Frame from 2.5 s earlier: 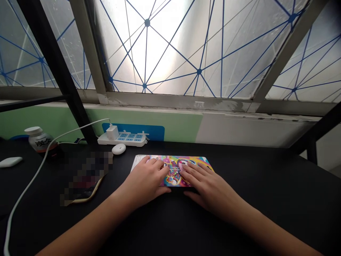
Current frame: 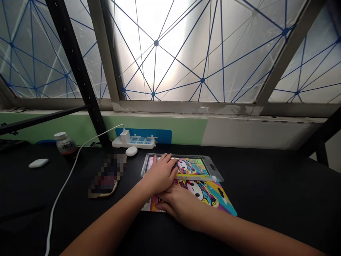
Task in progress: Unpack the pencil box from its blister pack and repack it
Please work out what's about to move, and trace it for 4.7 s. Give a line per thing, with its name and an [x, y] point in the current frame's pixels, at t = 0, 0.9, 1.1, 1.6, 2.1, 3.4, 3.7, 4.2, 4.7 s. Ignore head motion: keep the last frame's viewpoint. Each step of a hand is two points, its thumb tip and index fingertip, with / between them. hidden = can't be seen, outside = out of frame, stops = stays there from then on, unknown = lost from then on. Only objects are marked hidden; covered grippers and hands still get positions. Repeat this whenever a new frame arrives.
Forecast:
green cartoon pencil box: [180, 167] [176, 167] [177, 165] [186, 201] [188, 202] [178, 194] [180, 195] [182, 200] [187, 198]
left hand: [178, 167]/[178, 161] [174, 165]/[168, 156] [169, 164]/[164, 151] [157, 211]/[165, 193] [161, 218]/[153, 177] [157, 201]/[150, 178] [158, 209]/[151, 172] [149, 193]/[158, 181] [148, 197]/[151, 180]
right hand: [158, 206]/[153, 201] [188, 171]/[189, 161] [192, 169]/[192, 163] [229, 217]/[215, 207] [222, 201]/[210, 191] [186, 194]/[185, 184] [186, 188]/[186, 184] [199, 205]/[197, 196] [229, 210]/[219, 185]

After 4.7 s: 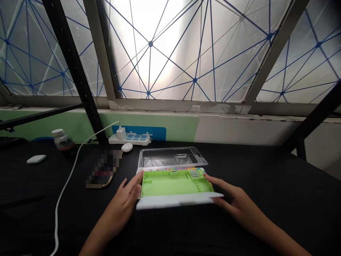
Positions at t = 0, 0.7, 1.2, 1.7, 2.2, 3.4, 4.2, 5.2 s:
colorful printed backing card: [173, 169] [173, 169] [173, 169] [180, 181] [190, 185] [218, 165] [209, 166] [173, 163]
clear plastic blister tray: [172, 157] [172, 157] [172, 157] [164, 155] [160, 157] [166, 166] [172, 165] [178, 153]
green cartoon pencil box: [176, 186] [174, 154] [171, 158] [163, 155] [157, 157] [163, 167] [170, 169] hidden
left hand: [140, 186]/[144, 172] [153, 161]/[146, 147] [163, 156]/[157, 146] [167, 153]/[161, 145] [158, 155]/[154, 146] [162, 164]/[161, 152] [160, 144]/[163, 143] [162, 157]/[161, 155]
right hand: [212, 196]/[205, 176] [203, 165]/[200, 150] [191, 168]/[185, 160] [186, 197]/[179, 178] [192, 175]/[197, 175] [203, 157]/[207, 161] [199, 159]/[203, 165] [185, 159]/[187, 156]

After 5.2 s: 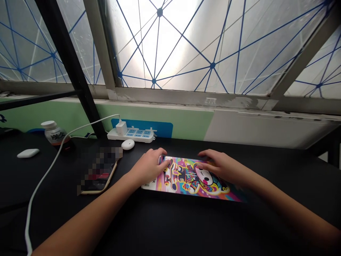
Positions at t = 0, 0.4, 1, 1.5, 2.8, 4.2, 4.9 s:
colorful printed backing card: [192, 178] [191, 168] [190, 183] [193, 168] [206, 173] [265, 209] [192, 192]
clear plastic blister tray: [190, 160] [192, 154] [187, 167] hidden [160, 163] [173, 157] [183, 162]
green cartoon pencil box: hidden hidden [186, 166] hidden [163, 170] [169, 157] [179, 161]
left hand: [170, 160]/[167, 157] [169, 156]/[164, 155] [172, 174]/[171, 154] [181, 177]/[177, 145] [180, 185]/[175, 153] [164, 158]/[160, 146] [174, 163]/[168, 150]
right hand: [198, 164]/[198, 158] [218, 166]/[223, 164] [209, 185]/[210, 182] [208, 178]/[207, 151] [214, 190]/[207, 176] [218, 200]/[193, 190] [158, 203]/[151, 202]

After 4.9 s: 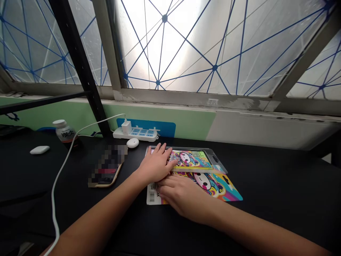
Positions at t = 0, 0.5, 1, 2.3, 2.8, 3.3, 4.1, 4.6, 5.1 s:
colorful printed backing card: [194, 188] [190, 176] stops
green cartoon pencil box: [182, 159] [182, 158] [183, 157] [195, 196] [191, 187] [187, 187] [187, 188] [192, 190] [191, 190]
left hand: [177, 160]/[172, 149] [178, 160]/[173, 148] [170, 156]/[168, 143] [164, 216]/[153, 167] [161, 213]/[157, 178] [159, 192]/[155, 183] [163, 208]/[152, 165] [157, 204]/[153, 173] [151, 205]/[151, 171]
right hand: [163, 196]/[156, 195] [196, 162]/[192, 153] [202, 161]/[203, 156] [223, 164]/[222, 164] unknown

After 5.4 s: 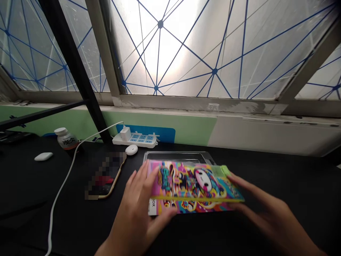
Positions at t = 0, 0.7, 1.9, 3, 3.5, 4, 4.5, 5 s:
colorful printed backing card: [189, 205] [189, 205] [210, 220] [248, 189] [258, 190] [236, 192] [220, 189] [192, 177]
clear plastic blister tray: [180, 157] [180, 157] [171, 165] [171, 178] [173, 179] [183, 185] [166, 180] hidden
green cartoon pencil box: [193, 183] [178, 165] [168, 164] [170, 177] [171, 178] [181, 184] [164, 178] hidden
left hand: [167, 200]/[157, 167] [167, 169]/[159, 153] [161, 164]/[160, 158] [168, 182]/[165, 170] [168, 182]/[165, 170] [173, 164]/[176, 166] [153, 151]/[161, 153] [149, 155]/[151, 150]
right hand: [232, 202]/[228, 175] [207, 177]/[199, 161] [206, 188]/[217, 190] [221, 173]/[224, 173] [224, 172]/[228, 170] [209, 174]/[214, 175] [196, 176]/[195, 164] [182, 167]/[183, 158]

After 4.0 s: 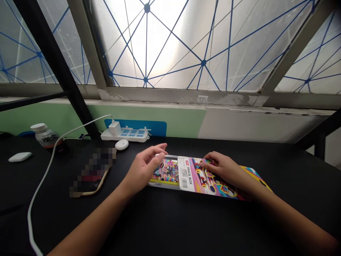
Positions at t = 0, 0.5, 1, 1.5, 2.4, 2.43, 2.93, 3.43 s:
colorful printed backing card: [224, 178] [210, 176] [184, 168] [183, 168] [181, 168] [181, 168] [178, 169] [179, 186]
clear plastic blister tray: [173, 173] [154, 171] hidden hidden hidden hidden hidden [172, 168]
green cartoon pencil box: [172, 172] [155, 169] hidden hidden hidden hidden hidden [173, 169]
left hand: [163, 154]/[166, 156] [143, 143]/[152, 145] [139, 148]/[142, 143] [144, 157]/[147, 143] [147, 151]/[150, 146] [149, 151]/[151, 147] [164, 166]/[160, 149] [177, 190]/[172, 177]
right hand: [199, 163]/[204, 164] [187, 166]/[186, 155] [173, 158]/[174, 150] [206, 160]/[204, 158] [200, 162]/[204, 160] [199, 161]/[203, 159] [186, 167]/[190, 153] [192, 185]/[186, 193]

